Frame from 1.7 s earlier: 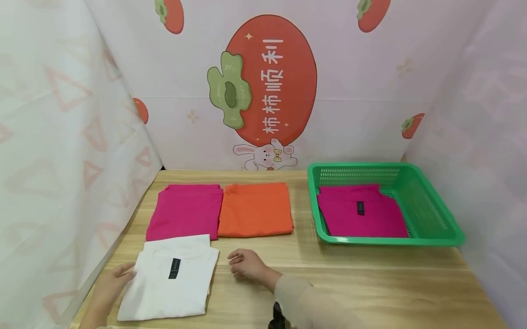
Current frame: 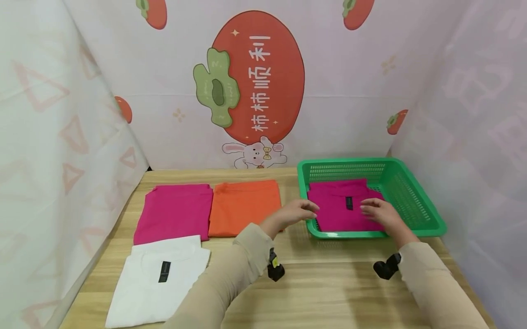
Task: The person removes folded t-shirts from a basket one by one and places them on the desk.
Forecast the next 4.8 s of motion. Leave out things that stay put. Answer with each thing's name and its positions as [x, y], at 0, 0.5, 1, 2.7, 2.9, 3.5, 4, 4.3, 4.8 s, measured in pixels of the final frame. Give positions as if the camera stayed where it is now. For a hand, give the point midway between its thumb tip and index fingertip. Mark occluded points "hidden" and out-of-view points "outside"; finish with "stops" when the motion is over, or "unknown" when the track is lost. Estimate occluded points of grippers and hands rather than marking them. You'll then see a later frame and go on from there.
magenta folded t-shirt with black label: [348, 207] [348, 207] [348, 208] [349, 211] [349, 210] [352, 201] [319, 205] [290, 214] [252, 242]
left hand: [319, 214] [339, 218] [336, 219] [333, 215] [332, 209] [329, 199] [292, 203] [261, 215] [225, 246]

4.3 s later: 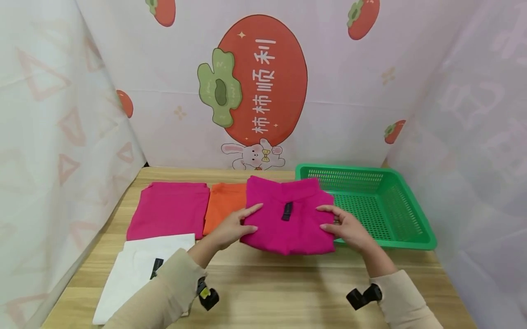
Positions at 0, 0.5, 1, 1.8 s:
magenta folded t-shirt with black label: [289, 218] [251, 244] [245, 268] [246, 271]
left hand: [261, 217] [224, 246] [217, 272] [214, 279]
right hand: [319, 218] [283, 248] [278, 273] [280, 280]

